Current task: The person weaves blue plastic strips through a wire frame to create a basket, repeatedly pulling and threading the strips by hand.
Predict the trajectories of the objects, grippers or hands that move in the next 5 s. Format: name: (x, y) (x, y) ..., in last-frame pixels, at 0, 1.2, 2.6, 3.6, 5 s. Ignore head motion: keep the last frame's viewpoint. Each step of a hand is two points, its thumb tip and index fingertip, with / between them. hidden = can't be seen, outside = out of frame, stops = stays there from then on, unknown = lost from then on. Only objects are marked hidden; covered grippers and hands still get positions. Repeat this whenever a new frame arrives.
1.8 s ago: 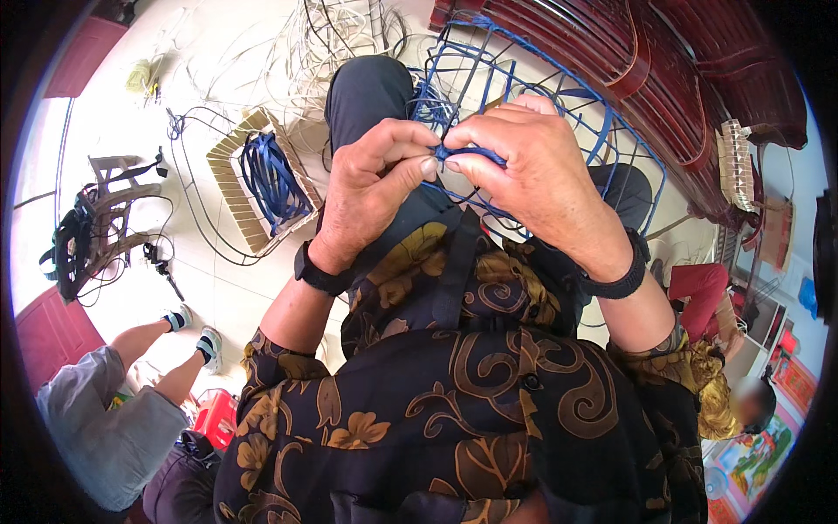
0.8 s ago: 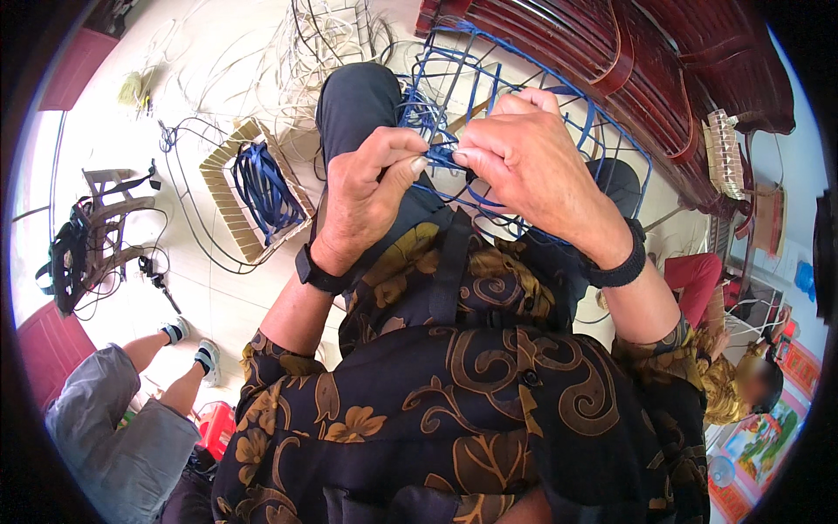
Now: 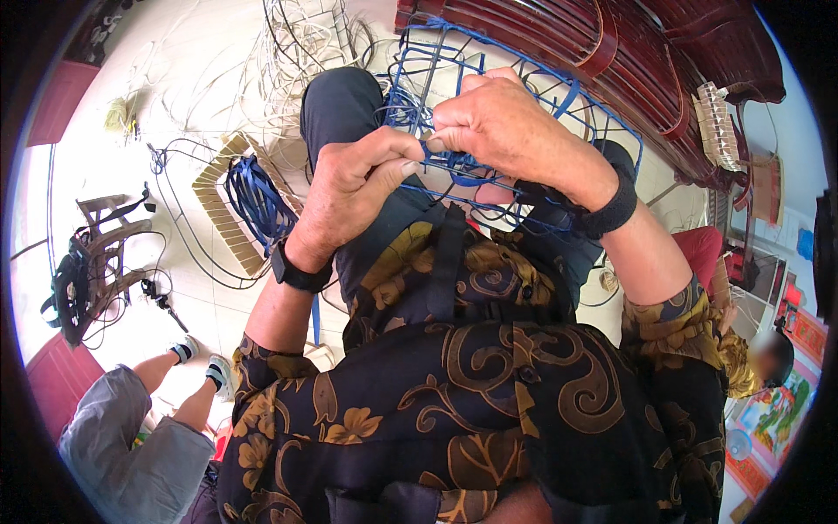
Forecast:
blue wire basket frame: (511, 128) (525, 130) (534, 136) (532, 153) (532, 133)
long blue plastic strip: (439, 155) (443, 147) (453, 143) (468, 95) (554, 103)
left hand: (407, 162)/(416, 157) (407, 161)/(421, 147) (414, 164)/(428, 153) (416, 187)/(421, 177) (424, 192)/(439, 180)
right hand: (439, 141)/(453, 141) (459, 139)/(467, 140) (477, 153)/(470, 121) (488, 49)/(439, 78) (590, 97)/(585, 76)

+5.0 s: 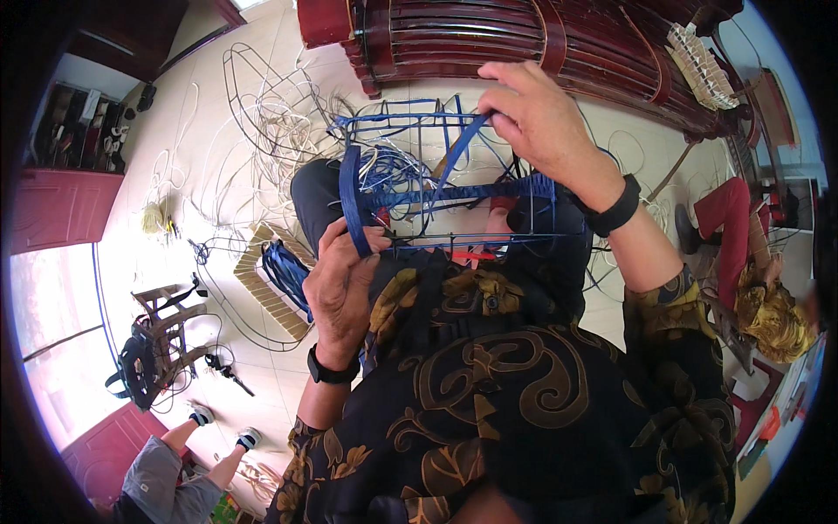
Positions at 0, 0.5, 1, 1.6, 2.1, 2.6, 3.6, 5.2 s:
blue wire basket frame: (452, 177) (457, 178) (459, 183) (444, 183) (441, 183) (444, 186) (451, 185) (404, 195)
long blue plastic strip: (461, 141) (608, 194) (419, 270) (412, 288) (589, 293) (597, 338) (516, 296) (442, 323)
left hand: (375, 256)/(379, 245) (357, 253)/(369, 243) (366, 268)/(369, 257) (407, 321)/(408, 309) (406, 338)/(412, 329) (417, 332)/(423, 327) (413, 328)/(423, 323) (413, 331)/(418, 318)

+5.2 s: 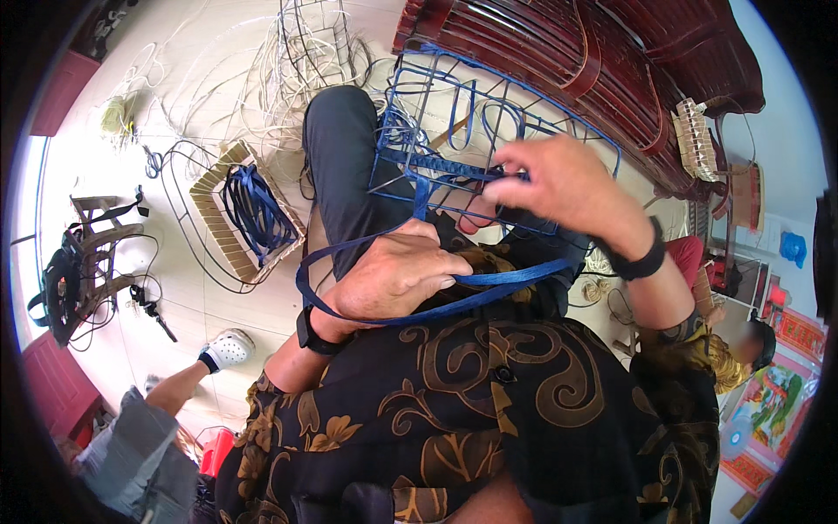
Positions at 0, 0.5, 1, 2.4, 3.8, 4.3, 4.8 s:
blue wire basket frame: (491, 144) (508, 146) (517, 149) (553, 160) (553, 161) (558, 171) (559, 168)
long blue plastic strip: (491, 282) (572, 162) (518, 275) (570, 212) (531, 191) (561, 301) (564, 300)
left hand: (453, 285)/(468, 272) (440, 285)/(455, 280) (448, 292)/(460, 285) (465, 288)/(488, 284) stops

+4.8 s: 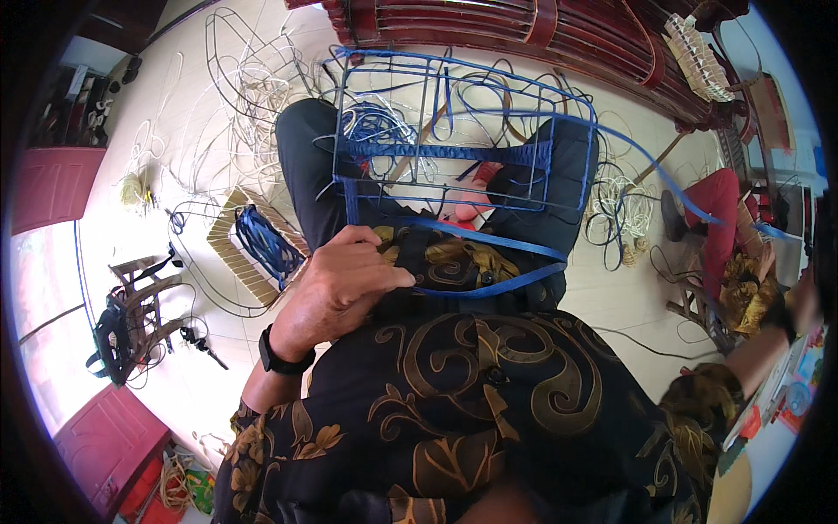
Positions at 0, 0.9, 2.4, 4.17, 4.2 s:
blue wire basket frame: (462, 131) (447, 128) (417, 148) (434, 116) (437, 115)
long blue plastic strip: (511, 280) (498, 284) (417, 228) (391, 175) (393, 174)
left hand: (385, 289)/(406, 281) (395, 291)/(411, 284) (335, 203)/(329, 179) (354, 188)/(362, 178) (353, 188)/(362, 179)

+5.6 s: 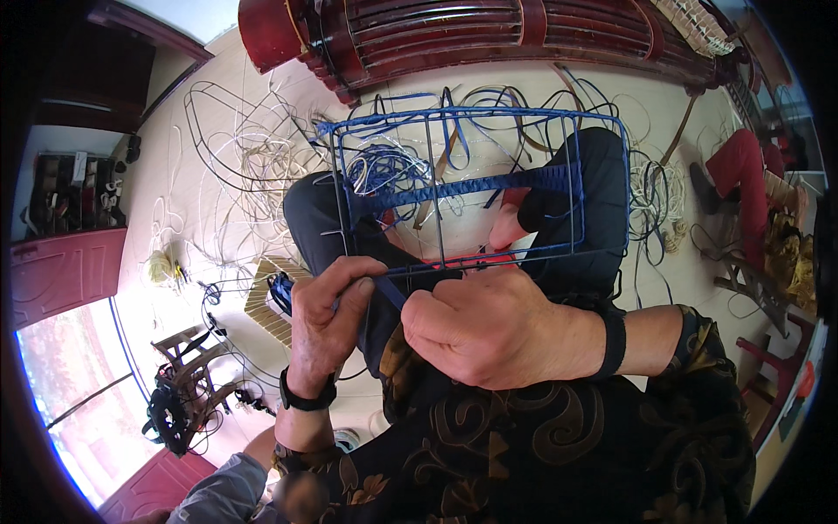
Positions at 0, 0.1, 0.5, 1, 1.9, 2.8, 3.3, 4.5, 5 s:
blue wire basket frame: (474, 187) (476, 188) (479, 189) (483, 188) (470, 193) (472, 191) (466, 194) (455, 193) (460, 188)
long blue plastic strip: (393, 293) (391, 294) (386, 297) (390, 293) (417, 302) (423, 292) (451, 310) (440, 308) (449, 308)
left hand: (366, 280)/(378, 268) (366, 280)/(378, 269) (363, 290)/(377, 273) (365, 280)/(375, 281) (368, 281)/(385, 269) (369, 280)/(368, 269) (375, 281)/(368, 268) (387, 274)/(381, 266) (389, 274)/(389, 257)
right hand: (418, 333)/(436, 329) (417, 342)/(434, 338) (418, 338)/(430, 335) (420, 329)/(425, 314) (433, 315)/(445, 324) (449, 305)/(464, 293) (466, 272)/(474, 265) (415, 249)/(405, 258) (419, 229)/(416, 225)

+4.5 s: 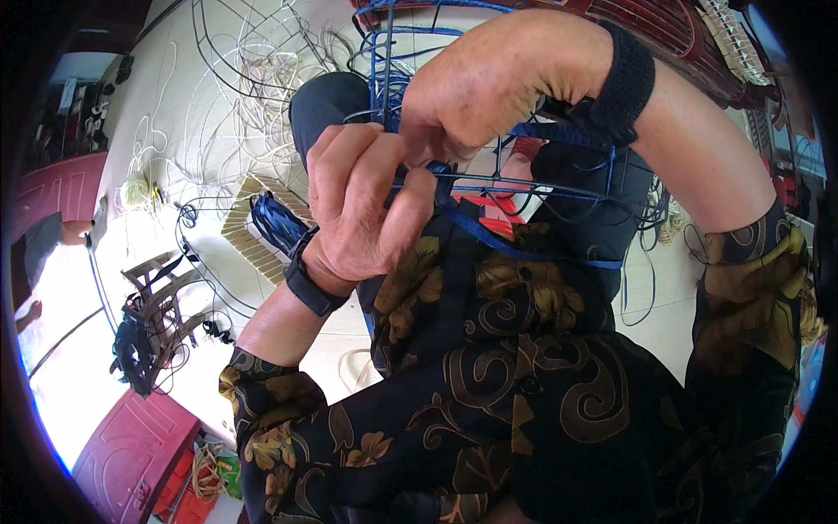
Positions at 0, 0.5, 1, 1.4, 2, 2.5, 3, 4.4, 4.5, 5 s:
long blue plastic strip: (478, 231) (484, 233) (494, 238) (495, 235) (492, 236) (496, 235) (491, 243) (500, 240) (500, 240) (513, 241)
left hand: (414, 186)/(416, 171) (417, 187)/(429, 161) (410, 187)/(428, 166) (416, 185)/(429, 166) (420, 170)/(428, 156) (436, 143)/(424, 91) (431, 146)/(411, 63) (402, 179)/(425, 170) (392, 168)/(417, 172) (397, 155)/(423, 172)
right hand: (467, 154)/(442, 168) (463, 139)/(456, 136) (519, 120)/(523, 118) (504, 150)/(486, 137) (505, 188)/(517, 176) (453, 163)/(434, 147) (453, 146)/(445, 152) (458, 146)/(464, 142) (457, 143)/(464, 141) (455, 114)/(445, 120)

